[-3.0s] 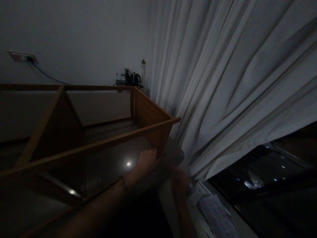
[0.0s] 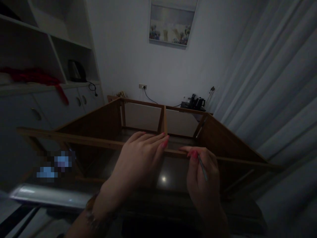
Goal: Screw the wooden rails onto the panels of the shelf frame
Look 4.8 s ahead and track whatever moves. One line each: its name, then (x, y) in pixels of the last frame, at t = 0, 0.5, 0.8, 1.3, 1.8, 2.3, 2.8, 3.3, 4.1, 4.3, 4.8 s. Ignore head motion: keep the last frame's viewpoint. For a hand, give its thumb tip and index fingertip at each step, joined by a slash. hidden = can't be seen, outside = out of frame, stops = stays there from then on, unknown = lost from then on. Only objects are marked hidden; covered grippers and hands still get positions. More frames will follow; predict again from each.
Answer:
small metal hex key: (203, 168) (207, 170) (205, 170) (259, 228) hidden hidden hidden hidden hidden hidden hidden
left hand: (166, 143)/(170, 139) (166, 141)/(168, 139) (167, 141)/(168, 140) (172, 148)/(171, 138) (229, 208)/(219, 200) (226, 200)/(215, 194) stops
right hand: (193, 153)/(185, 153) (195, 156)/(186, 156) (194, 155)/(186, 157) (243, 200)/(223, 193) (254, 217)/(241, 200) (242, 208)/(228, 195) (244, 208)/(228, 195) (239, 205)/(225, 195) stops

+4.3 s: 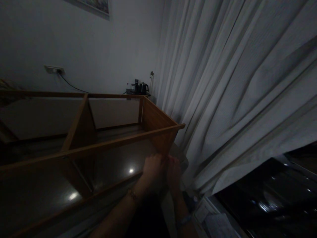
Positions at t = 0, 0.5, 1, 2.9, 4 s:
right hand: (171, 160)/(166, 157) (171, 160)/(166, 157) (171, 160)/(166, 157) (171, 158)/(169, 156) (173, 167)/(173, 171)

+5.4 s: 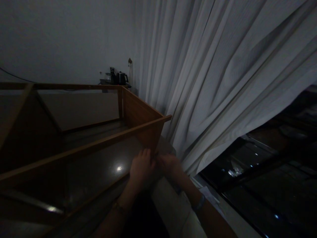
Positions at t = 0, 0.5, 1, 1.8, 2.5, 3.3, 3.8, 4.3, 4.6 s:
right hand: (158, 160)/(159, 163) (160, 159)/(156, 157) (159, 160)/(155, 161) (164, 163)/(157, 162) (161, 162)/(155, 166) (161, 161)/(155, 166) (159, 160)/(154, 163) (163, 161)/(157, 165) (163, 161)/(157, 165)

